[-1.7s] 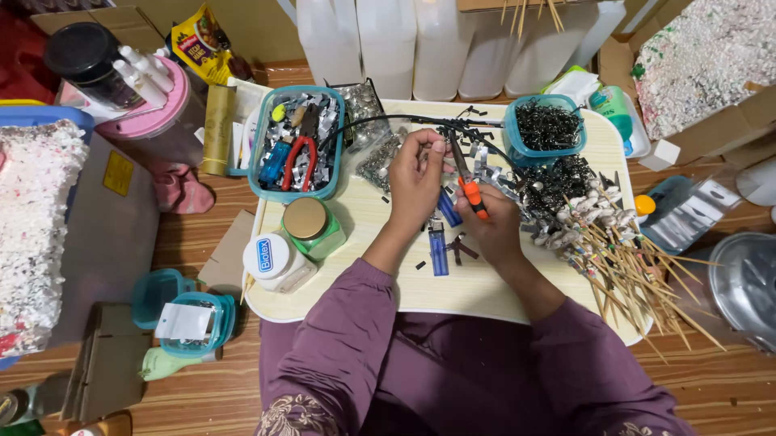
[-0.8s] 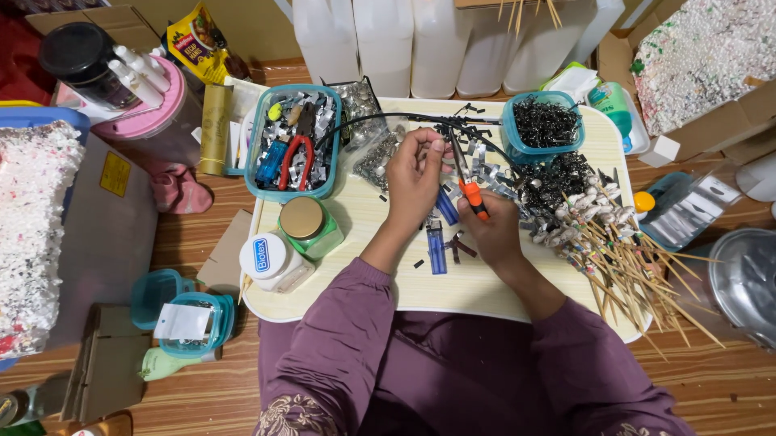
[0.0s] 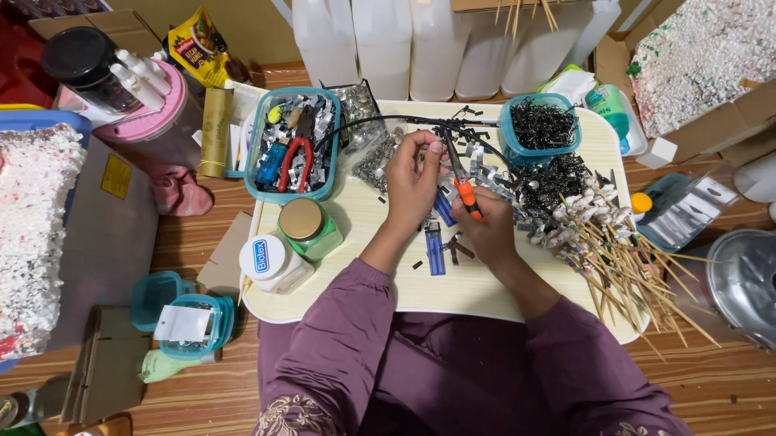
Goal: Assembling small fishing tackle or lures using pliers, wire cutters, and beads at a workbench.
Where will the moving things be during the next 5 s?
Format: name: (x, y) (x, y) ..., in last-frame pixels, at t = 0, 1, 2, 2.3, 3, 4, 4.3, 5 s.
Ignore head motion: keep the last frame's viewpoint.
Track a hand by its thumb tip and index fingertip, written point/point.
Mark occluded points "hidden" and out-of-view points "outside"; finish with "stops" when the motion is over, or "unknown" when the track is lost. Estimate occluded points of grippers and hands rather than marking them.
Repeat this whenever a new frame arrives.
small metal tackle piece: (441, 142) (443, 142) (437, 140) (440, 141) (456, 149) (468, 166) hidden hidden
left hand: (434, 143)/(438, 140) (434, 144)/(437, 142) (431, 141)/(432, 139) (435, 142)/(437, 139) (452, 152)/(453, 149) (464, 174)/(469, 168) (426, 191)/(425, 186) (418, 207)/(414, 199)
right hand: (455, 201)/(456, 216) (454, 202)/(456, 223) (461, 207)/(474, 197) (460, 208)/(473, 199) (526, 166)/(529, 161) (536, 162)/(535, 151) (472, 184)/(468, 171) (439, 194)/(441, 194)

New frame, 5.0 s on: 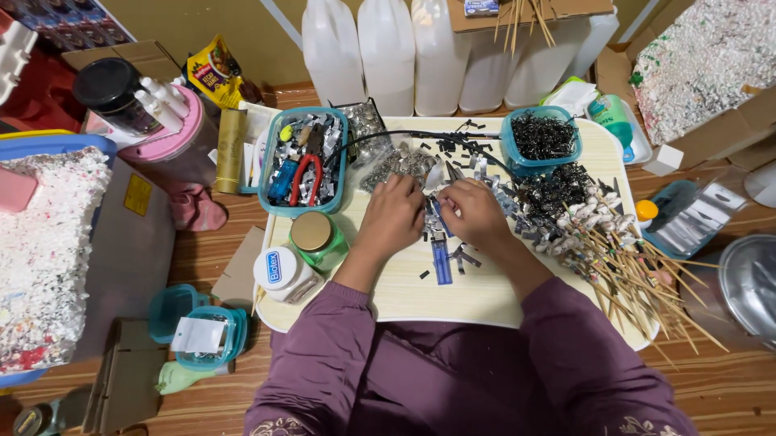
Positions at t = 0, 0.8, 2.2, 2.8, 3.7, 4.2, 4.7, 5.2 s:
small metal tackle piece: hidden (423, 197) (419, 191) (469, 180) (470, 174) (472, 173) stops
left hand: (420, 216)/(416, 208) (420, 193)/(417, 192) (413, 189)/(417, 188) (465, 181)/(467, 182) (467, 172)/(471, 174) stops
right hand: (441, 202)/(443, 203) (434, 206)/(432, 197) (484, 185)/(478, 181) (487, 187)/(482, 181) (487, 186)/(480, 177) (490, 185)/(484, 178) (482, 182)/(478, 171) (491, 172)/(488, 160)

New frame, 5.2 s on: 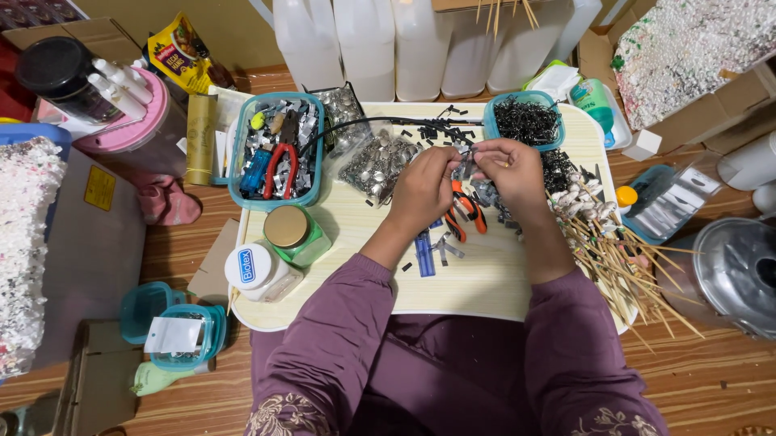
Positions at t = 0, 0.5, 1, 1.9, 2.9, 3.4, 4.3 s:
small metal tackle piece: (463, 155) (478, 167) (474, 165) stops
left hand: (457, 160)/(461, 160) (474, 176)/(473, 173) (471, 173)/(471, 170) stops
right hand: (478, 157)/(474, 145) (493, 188)/(488, 189) (488, 181)/(486, 184) (481, 180)/(471, 162) (493, 167)/(486, 155) (499, 191)/(489, 190) (494, 185)/(485, 182)

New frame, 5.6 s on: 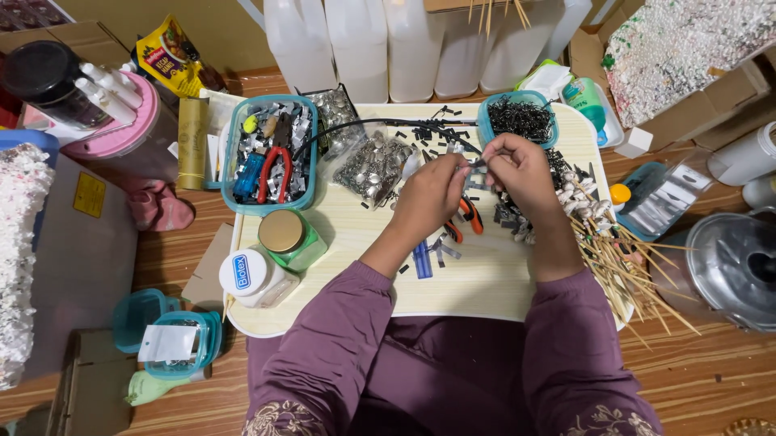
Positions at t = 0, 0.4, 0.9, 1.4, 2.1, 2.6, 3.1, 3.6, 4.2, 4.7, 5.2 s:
left hand: (468, 172)/(466, 164) (466, 170)/(463, 170) (467, 174)/(465, 167) (472, 177)/(471, 169) (480, 197)/(481, 190) (479, 195)/(480, 187) (475, 189)/(475, 181) stops
right hand: (489, 160)/(483, 158) (478, 164)/(478, 153) (494, 162)/(488, 152) (498, 175)/(493, 173) (500, 218)/(499, 208) (500, 221)/(496, 212) (517, 216)/(497, 204) (509, 214)/(502, 211) (491, 197)/(493, 197) (490, 199)/(496, 199) (485, 196)/(492, 203)

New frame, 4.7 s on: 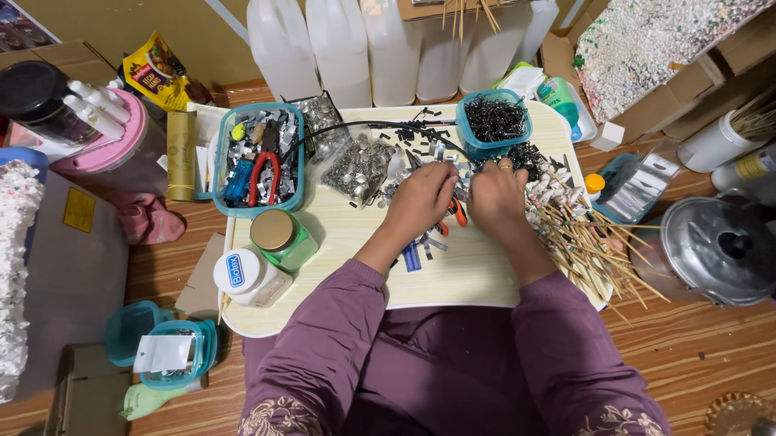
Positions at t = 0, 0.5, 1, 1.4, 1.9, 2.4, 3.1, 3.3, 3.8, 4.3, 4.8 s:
left hand: (456, 182)/(455, 175) (455, 181)/(455, 174) (437, 161)/(438, 155) (433, 160)/(434, 153) (435, 165)/(437, 159) (434, 162)/(435, 158) (432, 161)/(434, 155) (431, 162)/(434, 156) (431, 163)/(431, 156) (425, 159)/(428, 153) (425, 163)/(426, 160)
right hand: (473, 195)/(478, 195) (467, 192)/(475, 199) (454, 176)/(443, 152) (449, 171)/(440, 154) (453, 172)/(447, 161) (449, 182)/(438, 163) (444, 173)/(442, 162) (444, 176)/(442, 166) (435, 173)/(437, 162) stops

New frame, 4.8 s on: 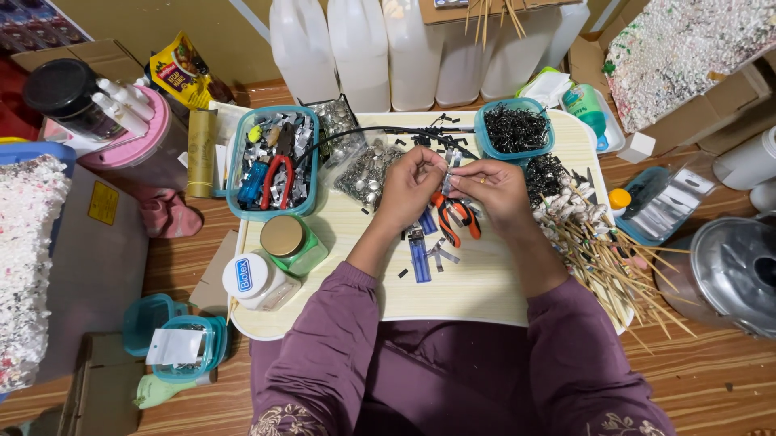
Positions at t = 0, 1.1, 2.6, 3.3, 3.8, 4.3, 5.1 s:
right hand: (452, 180)/(452, 171) (455, 179)/(453, 179) (464, 183)/(455, 178) (467, 179)/(463, 182) (467, 177)/(463, 180) (466, 179)/(458, 180) (461, 181)/(454, 176)

